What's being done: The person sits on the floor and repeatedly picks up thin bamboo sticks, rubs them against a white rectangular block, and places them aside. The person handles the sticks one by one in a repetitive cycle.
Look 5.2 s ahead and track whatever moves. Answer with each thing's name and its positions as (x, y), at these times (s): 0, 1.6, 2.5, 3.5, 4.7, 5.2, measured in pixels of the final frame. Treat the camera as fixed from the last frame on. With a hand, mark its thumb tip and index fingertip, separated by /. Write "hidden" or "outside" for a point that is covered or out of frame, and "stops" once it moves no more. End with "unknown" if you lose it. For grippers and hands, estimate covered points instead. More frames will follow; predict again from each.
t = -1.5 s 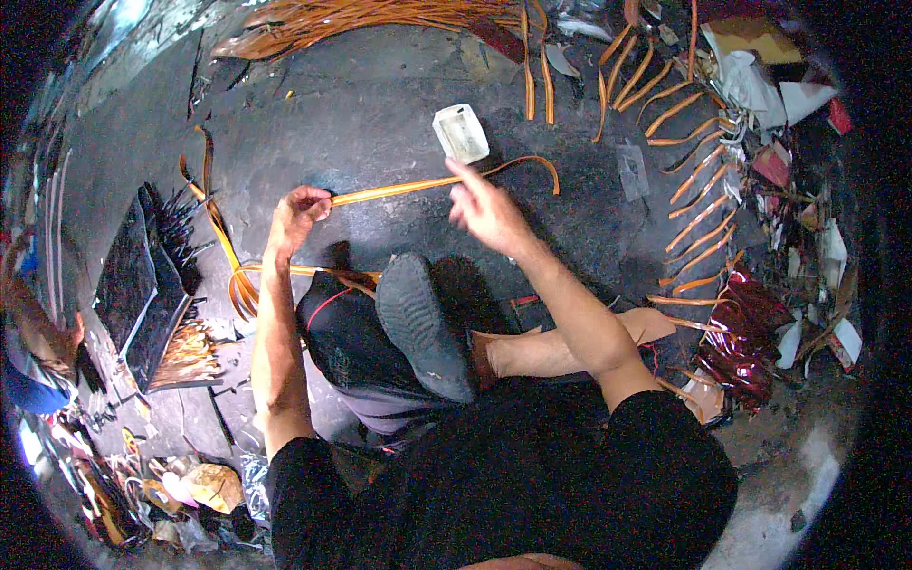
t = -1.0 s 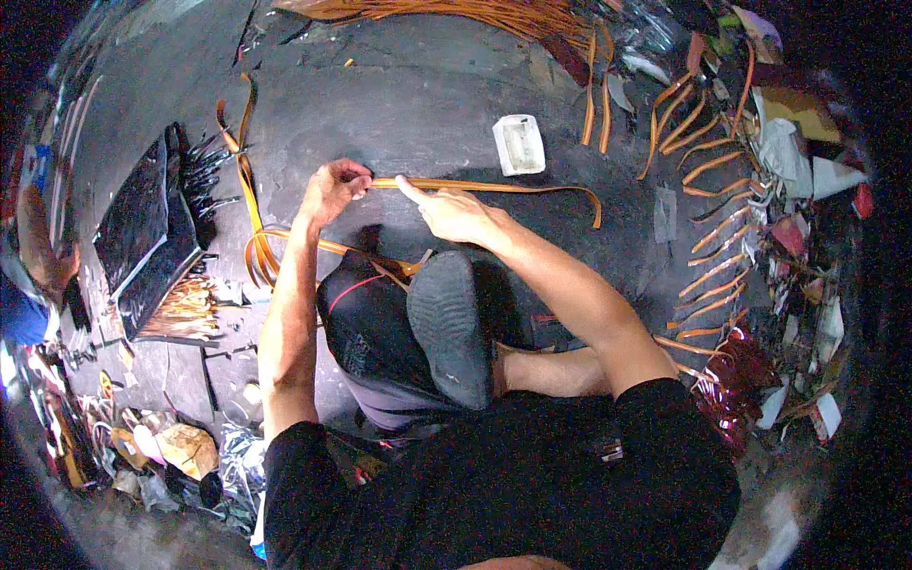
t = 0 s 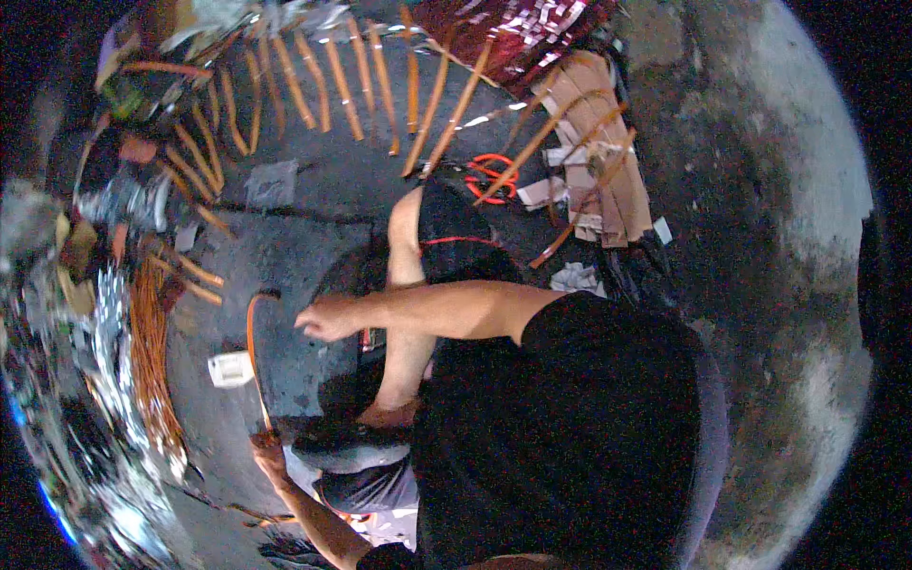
thin orange bamboo strip: (254, 359) (272, 33) (137, 215) (195, 222) stops
thin orange bamboo strip: hidden hidden hidden hidden (290, 524) (270, 541)
left hand: (271, 424)/(267, 428) outside (68, 191)/(74, 193) (213, 297)/(212, 304) (284, 511)/(287, 512) (271, 519)/(277, 524)
right hand: (314, 328)/(306, 320) (300, 365)/(291, 356) (296, 361)/(286, 349) (300, 343)/(291, 332) (315, 326)/(308, 322) (315, 331)/(307, 328)

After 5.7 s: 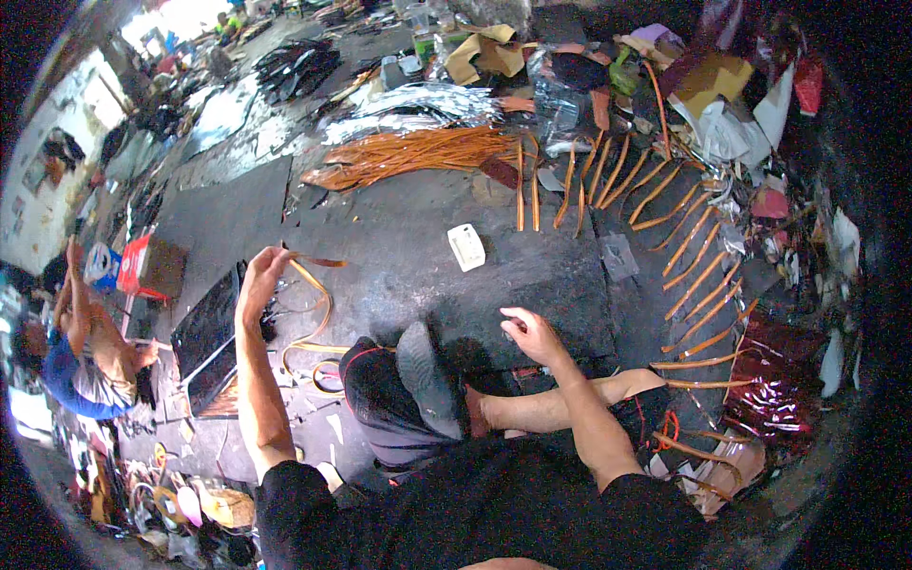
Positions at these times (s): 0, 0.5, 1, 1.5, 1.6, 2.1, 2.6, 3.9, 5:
thin orange bamboo strip: (292, 256) (418, 293) (476, 287) (470, 283) (476, 288) (488, 288) (473, 288) (484, 287) (487, 289)
left hand: (290, 257)/(290, 261) (402, 291)/(400, 294) (469, 290)/(467, 290) (465, 292)/(465, 288) (469, 291)/(473, 285) (453, 292)/(477, 286) (453, 293)/(464, 287) (467, 293)/(471, 287) (378, 288)/(382, 287)
right hand: (504, 323)/(502, 309) (482, 305)/(468, 287) (537, 269)/(549, 248) (455, 271)/(469, 254) (462, 268)/(477, 257) (566, 306)/(575, 285) (541, 315)/(549, 291) (475, 256)/(484, 254) (420, 316)/(405, 292)

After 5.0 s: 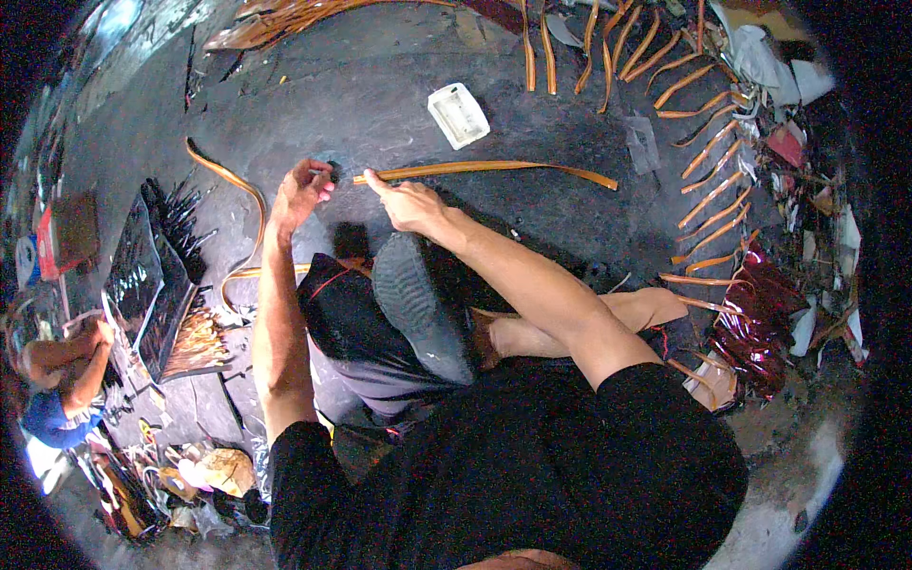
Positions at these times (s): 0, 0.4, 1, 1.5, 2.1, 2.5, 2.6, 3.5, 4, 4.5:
thin orange bamboo strip: (482, 165) (509, 161) (648, 56) outside (496, 29) stops
thin orange bamboo strip: (258, 197) (258, 197) (258, 197) (258, 197) (258, 197) (241, 197) (236, 194) (373, 182) (555, 160) (541, 160)
left hand: (324, 172)/(329, 169) (388, 180)/(392, 170) outside/(554, 1) outside (400, 84)/(391, 76) (263, 184)/(254, 196) (244, 193)/(242, 197) (361, 196)/(360, 188) (516, 162)/(533, 151) (514, 158)/(516, 152)
right hand: (387, 203)/(363, 172) (474, 200)/(457, 180) (560, 194)/(555, 168) (568, 186)/(569, 162) (557, 189)/(556, 166) (499, 181)/(515, 131) (474, 161)/(491, 103) (452, 125)/(462, 107) (629, 152)/(637, 133) (594, 201)/(602, 174)

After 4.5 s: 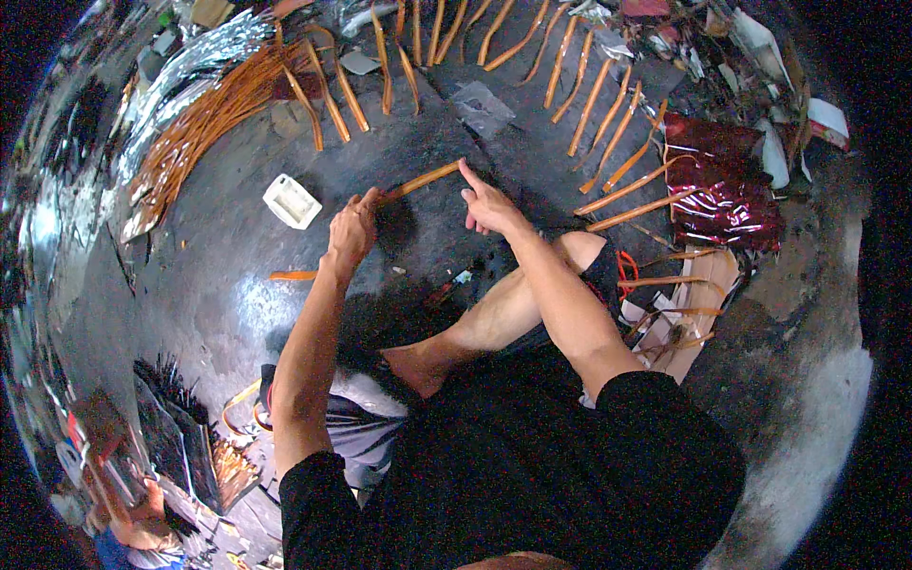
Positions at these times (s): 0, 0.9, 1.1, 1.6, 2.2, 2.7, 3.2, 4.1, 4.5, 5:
thin orange bamboo strip: (382, 198) (360, 227) (366, 221) (381, 206) (359, 220) (363, 214) (375, 208) (371, 210) (298, 96) (198, 22)
left hand: (372, 205)/(375, 197) (372, 217)/(373, 199) (374, 222)/(376, 202) (376, 217)/(377, 211) (301, 266)/(305, 262) (316, 256)/(314, 249) (305, 256)/(307, 252) (298, 264)/(298, 258) (223, 123)/(250, 117) (204, 22)/(211, 26)
right hand: (464, 195)/(462, 165) (323, 210)/(311, 195) (320, 208)/(310, 200) (452, 200)/(453, 168) (324, 252)/(322, 230) (305, 230)/(309, 202) (384, 241)/(381, 207) (390, 249)/(380, 231) (420, 224)/(411, 205) (417, 210)/(413, 183)

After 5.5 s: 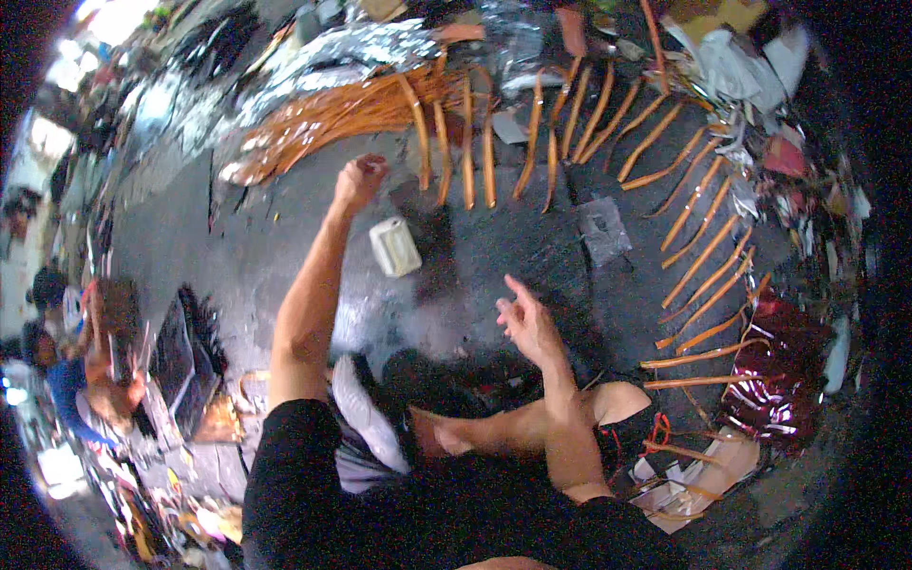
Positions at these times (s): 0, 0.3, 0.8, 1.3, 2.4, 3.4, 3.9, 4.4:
thin orange bamboo strip: (266, 377) (266, 377) (255, 374) (338, 358) (399, 297) (407, 284) (376, 298) (381, 296)
left hand: (385, 169)/(381, 164) (225, 317)/(229, 318) (240, 355)/(239, 356) (338, 351)/(338, 341) (387, 303)/(391, 296) (333, 308)/(339, 307) (299, 316)/(303, 314) (307, 306)/(311, 295)
right hand: (503, 304)/(510, 276) (491, 311)/(496, 282) (485, 317)/(486, 291) (352, 338)/(336, 315) (389, 281)/(405, 259) (408, 323)/(389, 293) (353, 327)/(325, 309) (318, 331)/(313, 326)

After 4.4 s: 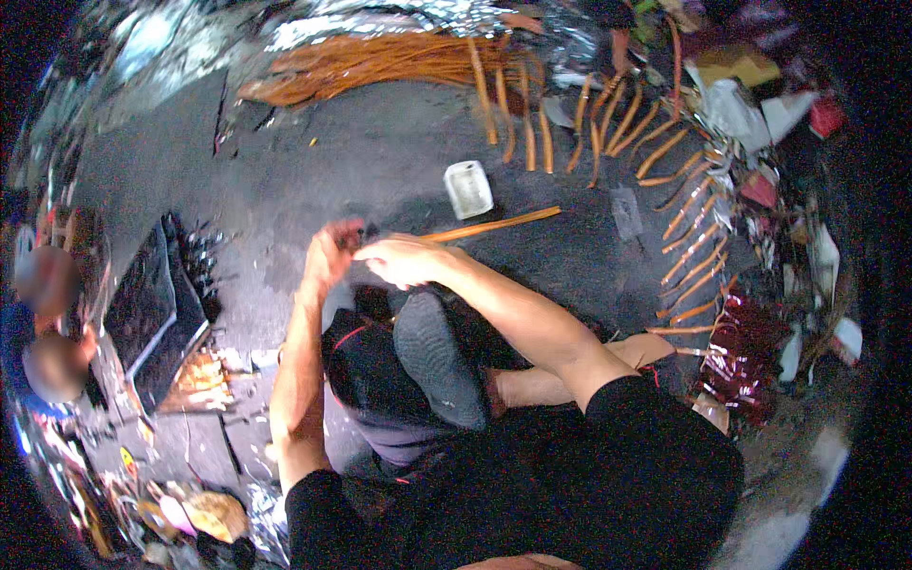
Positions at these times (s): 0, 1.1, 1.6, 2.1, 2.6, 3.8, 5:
thin orange bamboo strip: (456, 234) outside (455, 69) (469, 88) stops
thin orange bamboo strip: hidden hidden hidden hidden (283, 340) (479, 236) (492, 229)
left hand: (347, 239)/(353, 228) outside (456, 115)/(445, 117) (311, 203)/(307, 180) (262, 326)/(249, 330) (456, 239)/(450, 241) (449, 233)/(449, 228)
right hand: (372, 264)/(358, 261) (573, 255)/(570, 237) (566, 256)/(563, 240) (565, 257)/(563, 240) (554, 263)/(551, 246) (557, 220)/(571, 190) (569, 232)/(575, 209)

